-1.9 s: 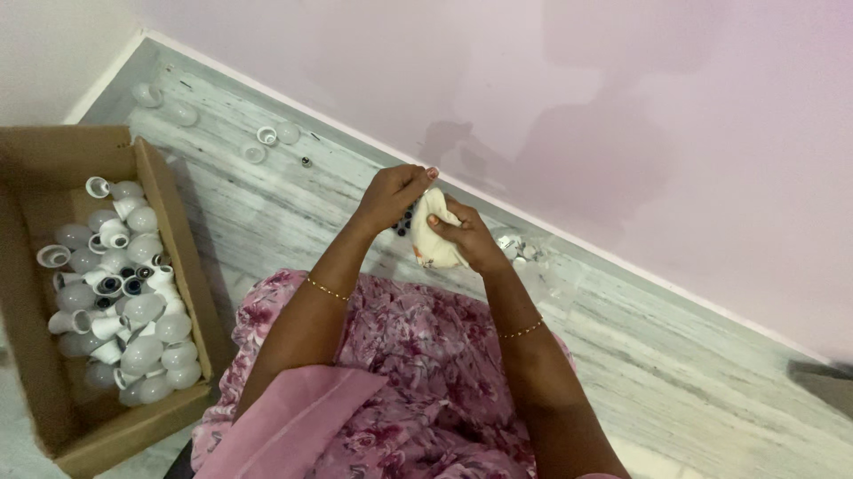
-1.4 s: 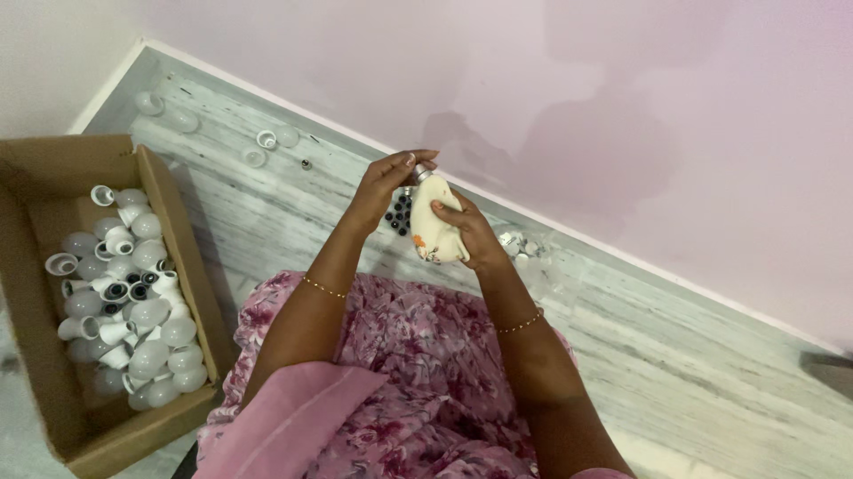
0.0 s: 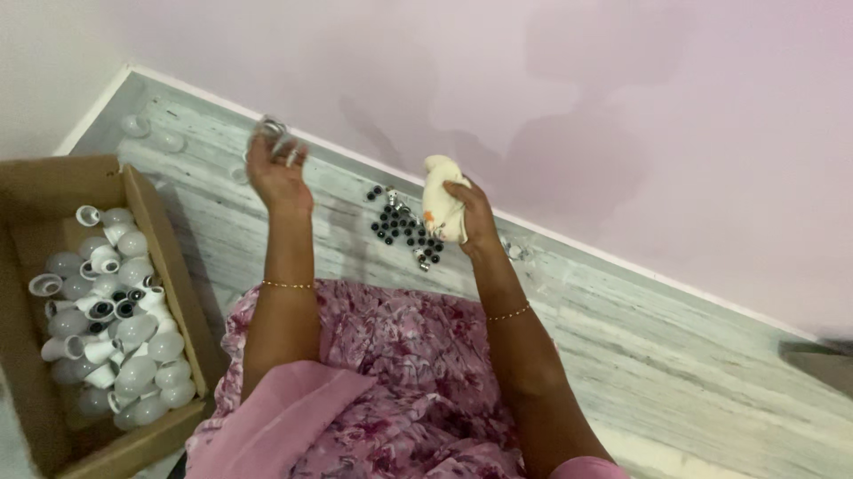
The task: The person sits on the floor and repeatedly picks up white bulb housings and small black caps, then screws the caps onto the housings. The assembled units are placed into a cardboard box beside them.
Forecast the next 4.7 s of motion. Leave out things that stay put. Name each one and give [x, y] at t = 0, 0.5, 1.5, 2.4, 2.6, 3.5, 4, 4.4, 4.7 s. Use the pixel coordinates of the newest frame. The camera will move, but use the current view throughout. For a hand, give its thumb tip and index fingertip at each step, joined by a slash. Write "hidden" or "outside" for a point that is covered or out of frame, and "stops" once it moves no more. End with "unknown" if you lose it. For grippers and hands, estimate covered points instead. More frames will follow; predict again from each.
cream cloth with orange print: [444, 200] [474, 185] [456, 187] [459, 204] [464, 207] [417, 181] [422, 185] [414, 184] [421, 212]
silver and black bulb cap: [389, 241] [389, 241] hidden hidden [401, 225] [401, 185] [406, 174] [413, 173] [418, 172]
left hand: [255, 139]/[265, 132] [60, 205]/[80, 187] [376, 247]/[382, 239] [391, 236]/[391, 236] [409, 229]/[409, 219] [411, 193]/[415, 173] [413, 187]/[411, 152] [414, 186]/[391, 131] [424, 188]/[397, 131]
right hand: [446, 183]/[439, 176] [484, 168]/[478, 158] [465, 170]/[470, 153] [467, 188]/[467, 173] [473, 191]/[468, 186] [423, 200]/[413, 167] [426, 194]/[420, 160] [424, 209]/[409, 167] [420, 198]/[422, 167]

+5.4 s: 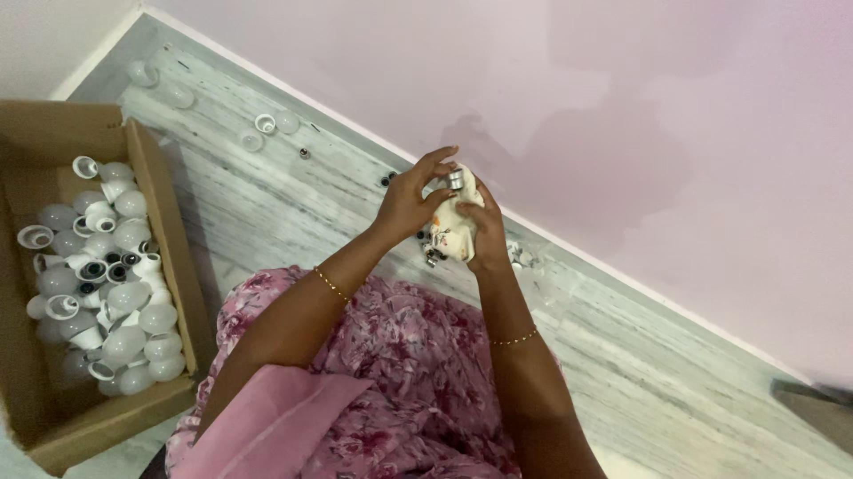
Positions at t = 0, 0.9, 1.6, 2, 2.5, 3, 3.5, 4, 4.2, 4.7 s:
cream cloth with orange print: [453, 222] [462, 218] [472, 213] [463, 219] [471, 213] [464, 221] [440, 206] [450, 228] [462, 221] [463, 214]
silver and black bulb cap: [454, 180] [457, 183] [453, 174] [446, 172] [433, 167] [452, 183] [444, 182] [437, 182] [442, 179] hidden
left hand: [454, 193]/[454, 146] [452, 184]/[457, 154] [449, 181]/[452, 159] [450, 182]/[451, 160] [440, 177]/[442, 152] [454, 192]/[457, 173] [440, 166]/[421, 195] [440, 184]/[447, 175] [436, 188]/[446, 168] [442, 172]/[450, 161]
right hand: [459, 206]/[458, 172] [452, 199]/[462, 173] [472, 189]/[474, 176] [463, 194]/[464, 177] [471, 190]/[473, 174] [465, 191]/[458, 183] [442, 213]/[429, 192] [444, 206]/[440, 190] [462, 199]/[450, 193] [465, 197]/[454, 187]

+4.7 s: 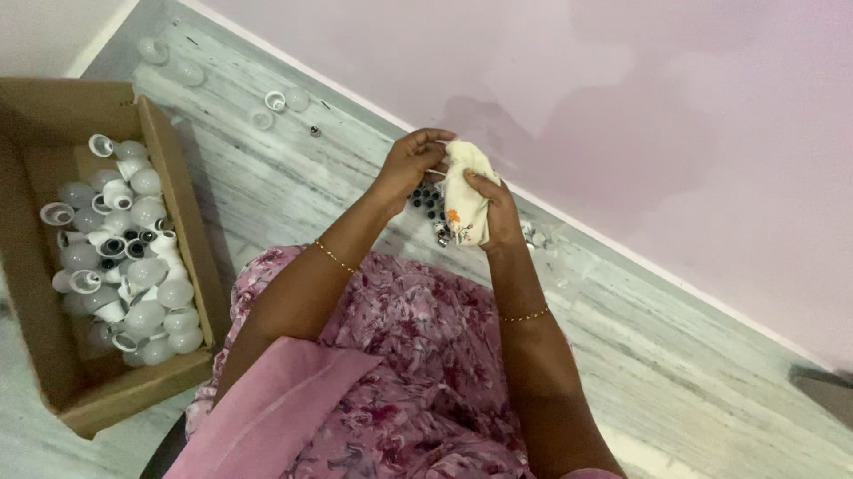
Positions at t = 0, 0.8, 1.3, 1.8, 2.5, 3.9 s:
cream cloth with orange print: [467, 193] [491, 219] [477, 205] [460, 190] [454, 183] [457, 190]
silver and black bulb cap: hidden hidden hidden [434, 160] [435, 149] [452, 151]
left hand: [445, 149]/[454, 138] [332, 194]/[314, 180] [358, 214]/[354, 202] [435, 148]/[431, 158] [431, 151]/[431, 143] [445, 155]/[453, 147]
right hand: [469, 175]/[458, 165] [494, 198]/[499, 181] [483, 187]/[492, 174] [466, 165]/[474, 150] [461, 159]/[459, 143] [461, 156]/[452, 148]

